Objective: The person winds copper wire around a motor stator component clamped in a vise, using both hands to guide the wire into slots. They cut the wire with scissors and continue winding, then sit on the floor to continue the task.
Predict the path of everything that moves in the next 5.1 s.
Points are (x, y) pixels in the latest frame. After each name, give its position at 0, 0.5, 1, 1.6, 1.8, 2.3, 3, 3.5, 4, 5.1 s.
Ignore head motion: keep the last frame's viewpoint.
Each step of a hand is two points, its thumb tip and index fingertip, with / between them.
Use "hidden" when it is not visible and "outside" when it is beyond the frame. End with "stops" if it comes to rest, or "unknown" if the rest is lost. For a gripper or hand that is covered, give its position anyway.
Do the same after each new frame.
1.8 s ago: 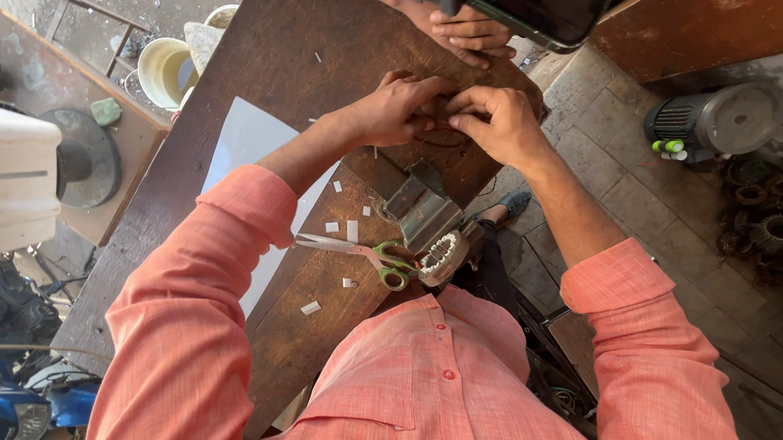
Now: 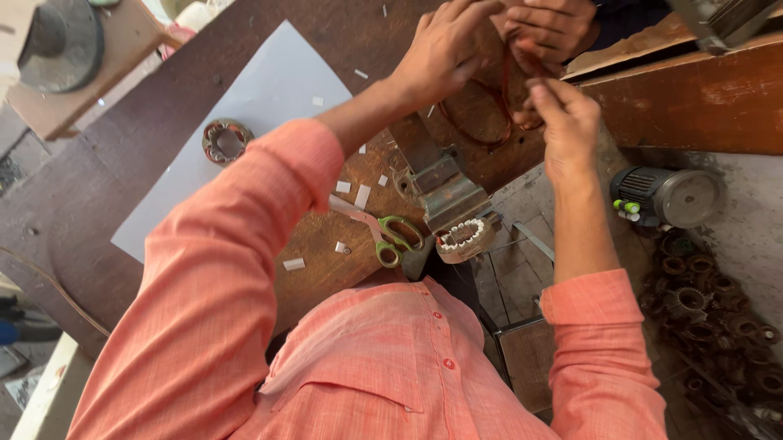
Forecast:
copper wire coil: (524, 76) (586, 218) (563, 269) (523, 292) (518, 296) (514, 304) (464, 291) (470, 303) (451, 311) (439, 319)
right hand: (532, 77)/(526, 73) (620, 237)/(607, 222) (577, 291)/(569, 279) (550, 254)/(585, 237) (554, 251)/(579, 234) (502, 353)/(524, 323) (455, 313)/(482, 278) (488, 305)/(499, 284) (457, 312)/(454, 287) (393, 217)/(400, 208)

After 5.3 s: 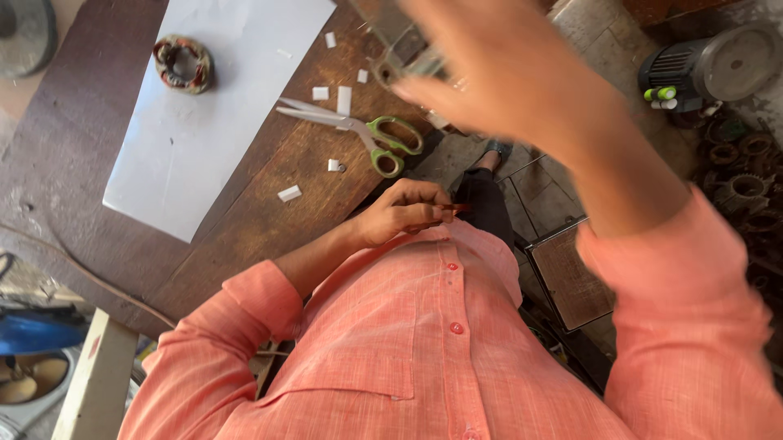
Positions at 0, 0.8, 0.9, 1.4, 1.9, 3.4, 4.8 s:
copper wire coil: (450, 208) (447, 188) (441, 192) (444, 200) (459, 194) (511, 199) (475, 205)
left hand: (445, 213)/(452, 219) (436, 227)/(447, 209) (435, 230)/(446, 213) (429, 195)/(461, 202) (447, 193)/(466, 202) (468, 162)/(482, 171) (428, 168)/(436, 177)
right hand: (442, 104)/(450, 20) (445, 179)/(434, 160) (443, 179)/(431, 163) (512, 212)/(511, 206) (574, 236)/(573, 230) (582, 317)/(574, 310) (578, 137)/(530, 122)

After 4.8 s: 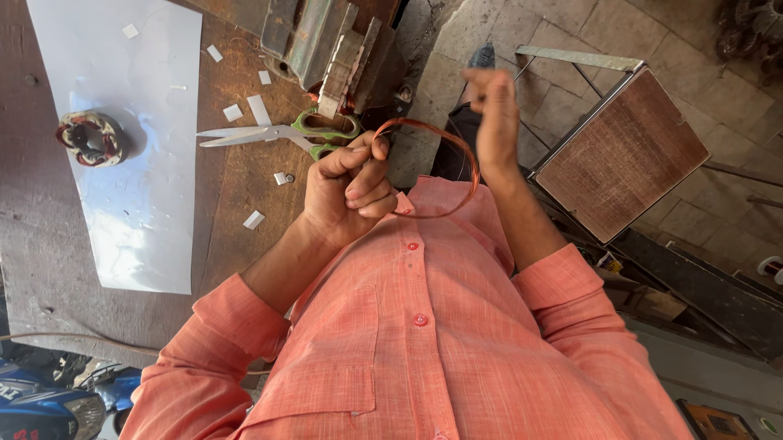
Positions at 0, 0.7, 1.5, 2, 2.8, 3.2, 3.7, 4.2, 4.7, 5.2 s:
copper wire coil: (425, 167) (419, 150) (413, 146) (417, 156) (416, 156) (415, 141) (411, 129) (419, 138) (426, 156) (411, 161)
left hand: (360, 147)/(370, 155) (356, 128)/(367, 132) (352, 126)/(365, 133) (359, 132)/(370, 139) (383, 143)/(400, 147) (381, 135)/(399, 136) (361, 118)/(376, 122) (362, 121)/(375, 127) (370, 137)/(383, 144) (351, 143)/(383, 156)
right hand: (510, 47)/(462, 46) (517, 203)/(487, 206) (494, 214)/(483, 189) (566, 187)/(558, 167) (424, 139)/(419, 116) (407, 172)/(433, 116) (473, 197)/(471, 184) (499, 204)/(495, 194) (442, 200)/(515, 91) (449, 154)/(434, 111)

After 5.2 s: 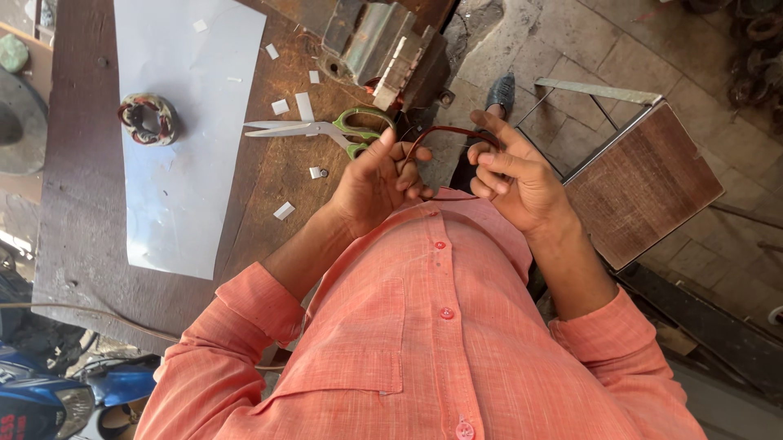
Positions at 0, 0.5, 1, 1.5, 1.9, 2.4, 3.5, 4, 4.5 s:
copper wire coil: (450, 163) (465, 173) (459, 185) (463, 167) (463, 158) hidden (427, 139) (416, 94) (410, 98)
left hand: (397, 140)/(423, 156) (431, 176)/(434, 175) (429, 187)/(430, 197) (420, 142)/(428, 171) (414, 136)/(426, 161) (407, 148)/(415, 164) (309, 118)/(302, 98) (384, 75)/(394, 94) (387, 79)/(395, 82)
right hand: (487, 159)/(474, 119) (509, 161)/(492, 123) (503, 152)/(473, 133) (516, 119)/(497, 97) (442, 214)/(446, 187) (416, 151)/(396, 129) (403, 145)/(431, 119) (408, 119)/(438, 83) (419, 90)/(427, 67)

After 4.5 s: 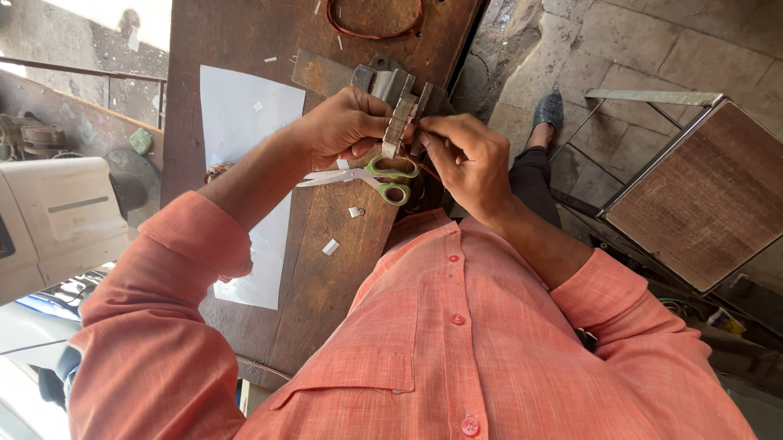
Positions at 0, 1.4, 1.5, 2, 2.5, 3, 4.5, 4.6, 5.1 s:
copper wire coil: (418, 144) (416, 137) (415, 136) (419, 134) (410, 131) (412, 132) (414, 143) stops
left hand: (398, 132)/(405, 133) (380, 133)/(379, 124) (379, 141)/(370, 130) (377, 148)/(369, 134) (374, 141)/(369, 137) (384, 103)/(392, 89) (381, 114)/(391, 103) (379, 114)/(388, 99) (387, 101)/(398, 93)
right hand: (424, 137)/(427, 119) (411, 167)/(422, 136) (406, 182)/(415, 142) (413, 187)/(427, 147) (419, 152)/(430, 125) (421, 127)/(425, 114) (416, 124)/(420, 115) (419, 122)/(423, 113) (423, 120)/(426, 108)

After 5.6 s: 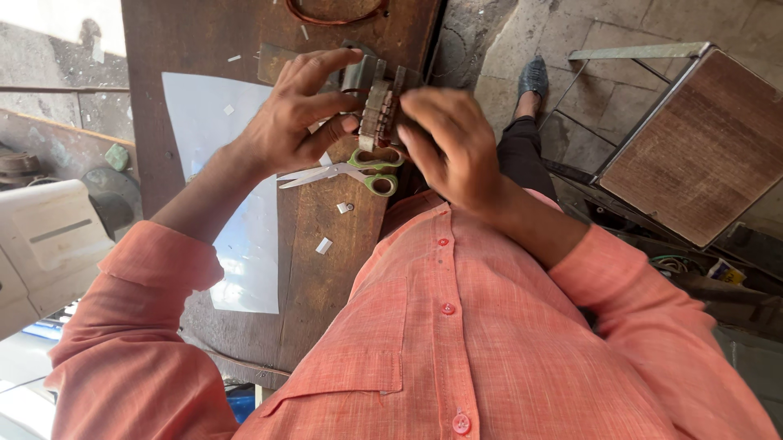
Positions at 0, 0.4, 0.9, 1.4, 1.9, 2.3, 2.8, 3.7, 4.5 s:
copper wire coil: (394, 120) (389, 113) (393, 115) (395, 116) (398, 116) (412, 118) (413, 122) stops
left hand: (357, 125)/(359, 108) (352, 134)/(342, 123) (367, 130)/(368, 121) (359, 121)/(360, 109) (361, 118)/(366, 107) (358, 119)/(361, 109) (358, 105)/(359, 87) (359, 119)/(390, 124) (363, 119)/(385, 122)
right hand: (399, 131)/(406, 101) (413, 138)/(408, 114) (382, 139)/(387, 115) (391, 127)/(389, 115) (392, 130)/(394, 120) (393, 134)/(393, 120) (423, 151)/(419, 133) (427, 152)/(437, 144) (417, 154)/(420, 135)

